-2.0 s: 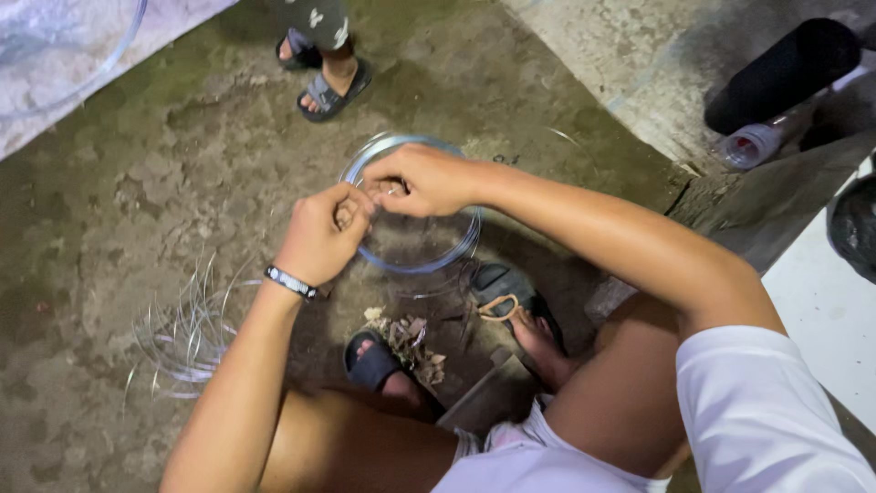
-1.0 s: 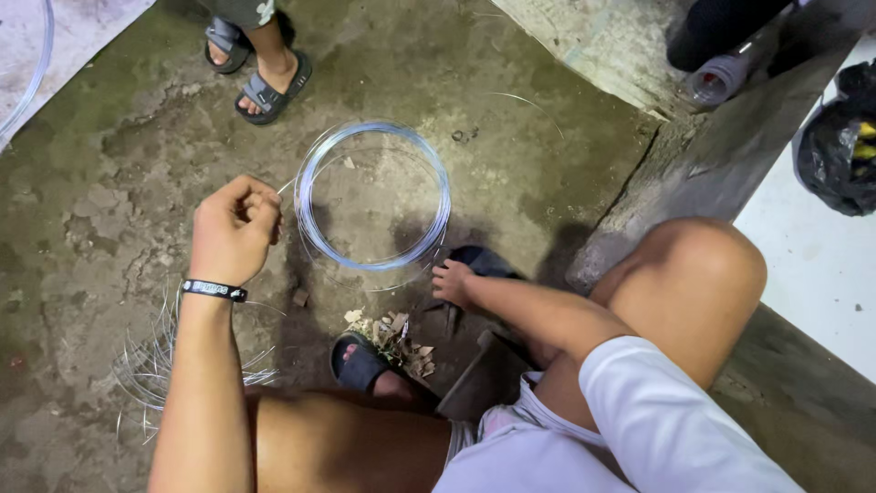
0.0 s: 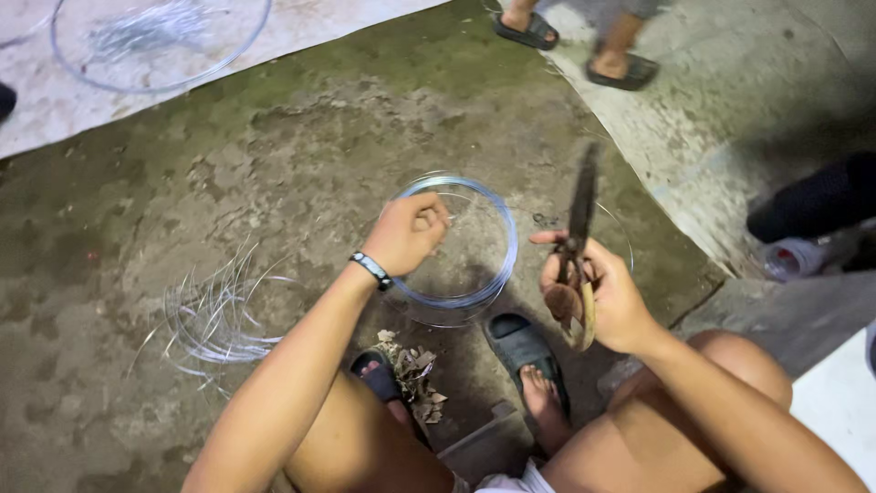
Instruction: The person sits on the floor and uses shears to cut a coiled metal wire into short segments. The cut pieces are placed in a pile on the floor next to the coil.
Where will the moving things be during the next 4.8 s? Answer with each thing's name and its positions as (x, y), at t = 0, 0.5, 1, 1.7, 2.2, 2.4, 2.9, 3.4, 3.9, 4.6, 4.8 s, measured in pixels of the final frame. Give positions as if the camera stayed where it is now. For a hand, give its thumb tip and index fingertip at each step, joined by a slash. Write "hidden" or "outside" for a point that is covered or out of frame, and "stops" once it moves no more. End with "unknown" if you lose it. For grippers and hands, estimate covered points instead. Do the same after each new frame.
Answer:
metal shears: (576, 249) (513, 299) (492, 268) (492, 268) (498, 267) (500, 264) (501, 272) (501, 268) (507, 272) (534, 226) (527, 227)
coil of metal wire: (452, 242) (432, 247) (423, 251) (424, 251) (425, 252) (428, 251) (430, 250) (435, 247) stops
left hand: (441, 224)/(442, 228) (444, 227)/(440, 229) (460, 242)/(459, 244) (462, 245)/(462, 248) (468, 243)/(469, 246) (475, 243)/(474, 247) (478, 246)/(479, 250) (478, 246)/(478, 245) (482, 248)/(482, 249) (489, 243)/(488, 245) (488, 244)/(487, 246)
right hand: (546, 291)/(536, 244) (512, 299)/(492, 310) (496, 277)/(471, 273) (490, 277)/(473, 275) (487, 280)/(476, 265) (488, 288)/(483, 272) (486, 296)/(473, 271) (485, 288)/(472, 260) (497, 302)/(485, 278) (503, 241)/(500, 238) (498, 239)/(497, 236)

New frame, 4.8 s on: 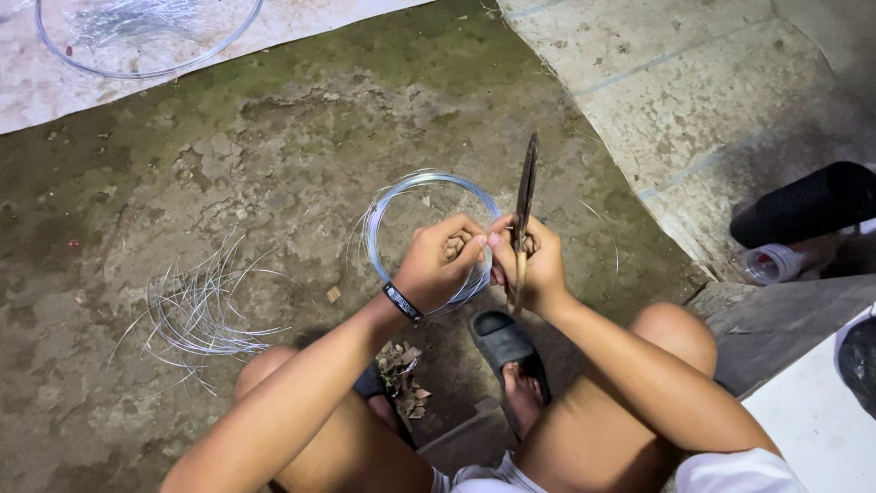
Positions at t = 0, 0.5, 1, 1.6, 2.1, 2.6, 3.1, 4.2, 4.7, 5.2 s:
metal shears: (521, 226) (513, 227) (507, 221) (511, 223) (543, 239) (571, 239) (576, 241) (580, 244) (575, 244) (570, 237)
short wire segment: hidden hidden hidden hidden (484, 255) (506, 258) stops
left hand: (482, 241)/(481, 243) (475, 234)/(476, 241) (471, 234)/(468, 240) (471, 234)/(475, 236) (489, 259)/(489, 261) (518, 263)/(511, 266) stops
right hand: (492, 236)/(491, 234) (482, 231)/(482, 232) (480, 229)/(479, 227) (482, 230)/(483, 229) (502, 257)/(507, 254) (527, 260)/(526, 261) (533, 260)/(533, 260) (528, 258)/(533, 251) (525, 260)/(531, 262) (526, 258)/(527, 258)

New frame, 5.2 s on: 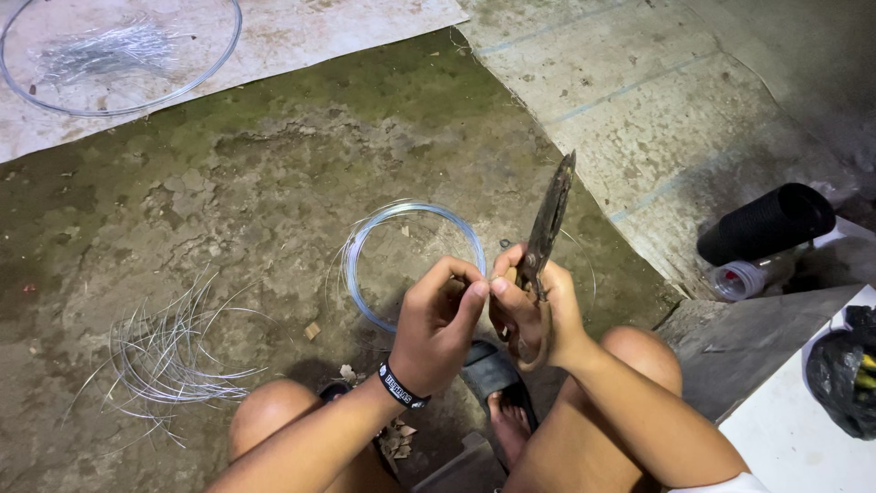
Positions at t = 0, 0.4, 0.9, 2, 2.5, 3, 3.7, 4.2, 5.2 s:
metal shears: (535, 260) (534, 263) (566, 247) (562, 255) (560, 252) (594, 236) (603, 286) (566, 290) (517, 318)
short wire segment: (479, 281) (479, 279) (476, 282) (475, 284) (464, 273) (318, 354) (218, 409) hidden hidden
short wire segment: hidden hidden (507, 268) (498, 278) (494, 274) (529, 240) (554, 248) (526, 247) hidden
left hand: (486, 286)/(482, 290) (486, 286)/(484, 289) (485, 289)/(485, 288) (483, 288)/(485, 289) (473, 276)/(473, 278) (323, 206)/(323, 196) (233, 419)/(235, 405) (202, 365)/(196, 356) (385, 225)/(386, 236)
right hand: (496, 282)/(497, 282) (495, 279)/(499, 279) (524, 255)/(524, 252) (513, 269)/(516, 266) (516, 261)/(519, 263) (567, 222)/(569, 225) (611, 234)/(619, 254) (581, 228)/(587, 242) (523, 310)/(526, 306)

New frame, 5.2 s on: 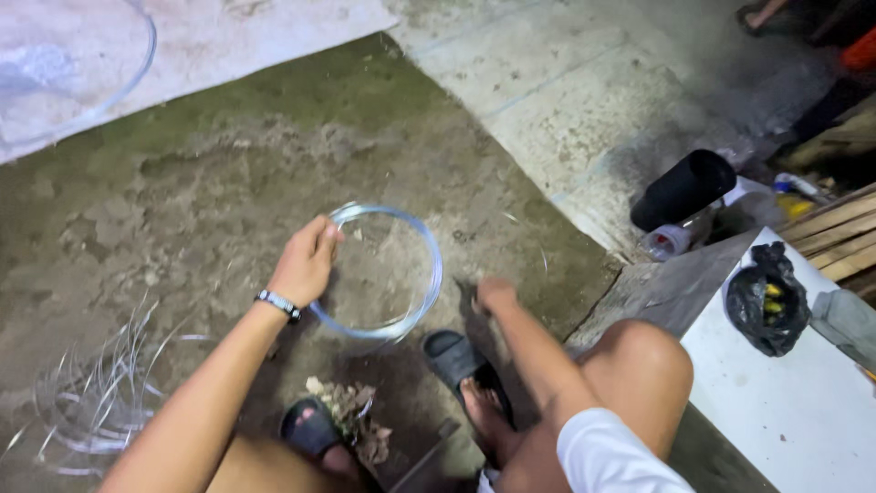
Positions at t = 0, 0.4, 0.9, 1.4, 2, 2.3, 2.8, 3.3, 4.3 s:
metal shears: (479, 307) (503, 341) (379, 366) stops
coil of metal wire: (375, 271) (376, 269) (373, 272) (367, 276) (359, 269) (353, 268) (350, 272) (351, 276) (344, 280)
short wire segment: hidden hidden (369, 264) (344, 215) (280, 178) (255, 198) (198, 225) (264, 223) (323, 263)
left hand: (333, 229)/(336, 241) (339, 247)/(342, 252) (359, 264)/(357, 262) (357, 228)/(350, 225) (313, 214)/(317, 214) (241, 184)/(247, 185) (102, 198)/(122, 196) (317, 263)/(317, 262) (202, 241)/(158, 219)
right hand: (485, 299)/(487, 295) (484, 319)/(486, 314) (378, 267)/(383, 282) (363, 227)/(366, 242) (321, 229)/(316, 235) (314, 246)/(315, 256) (322, 271)/(318, 274) (319, 266)/(315, 272) (345, 269)/(345, 271)

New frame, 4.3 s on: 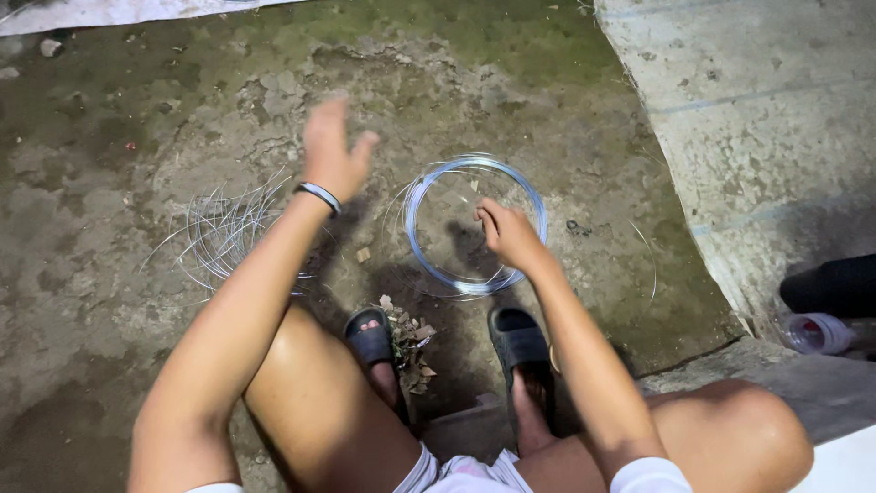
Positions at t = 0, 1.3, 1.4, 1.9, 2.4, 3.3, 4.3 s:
coil of metal wire: (476, 226) (476, 226) (476, 226) (469, 225) (472, 225) (474, 222) (456, 223)
short wire segment: (463, 200) (420, 172) (418, 172) (417, 165) (408, 167) (408, 181) (379, 132)
left hand: (372, 137)/(346, 102) (403, 175)/(411, 172) (403, 176)/(409, 173) (398, 174)/(404, 172) (390, 173)/(395, 171) (398, 165)/(402, 163) (354, 110)/(358, 107)
right hand: (481, 214)/(479, 216) (520, 273)/(527, 269) (518, 274)/(526, 270) (522, 265)/(527, 265) (504, 268)/(513, 270) (510, 219)/(508, 224) (405, 222)/(396, 216)

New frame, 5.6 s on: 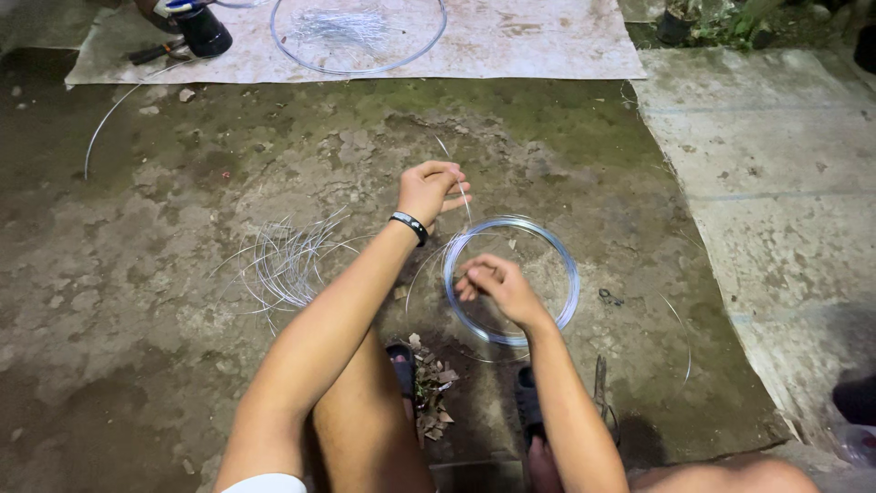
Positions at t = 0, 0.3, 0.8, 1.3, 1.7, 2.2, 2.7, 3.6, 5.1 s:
coil of metal wire: (511, 281) (513, 280) (513, 281) (516, 284) (549, 274) (540, 270) (546, 270) (553, 272) (553, 271)
short wire segment: (460, 185) (477, 187) (449, 190) (504, 192) (593, 208) (613, 245) (618, 257) (626, 263) (636, 261)
left hand: (453, 173)/(457, 169) (473, 176)/(476, 175) (434, 159)/(438, 160) (484, 151)/(485, 146) (591, 206)/(590, 196) (609, 246)/(611, 237) (620, 252)/(618, 235) (622, 252)/(610, 229) (645, 276)/(649, 277)
right hand: (472, 272)/(462, 272) (487, 259)/(480, 263) (479, 274)/(474, 277) (519, 240)/(514, 243) (618, 268)/(622, 270) (632, 308)/(639, 309) (637, 294)/(627, 299) (639, 298)/(631, 304) (653, 285)/(649, 288)

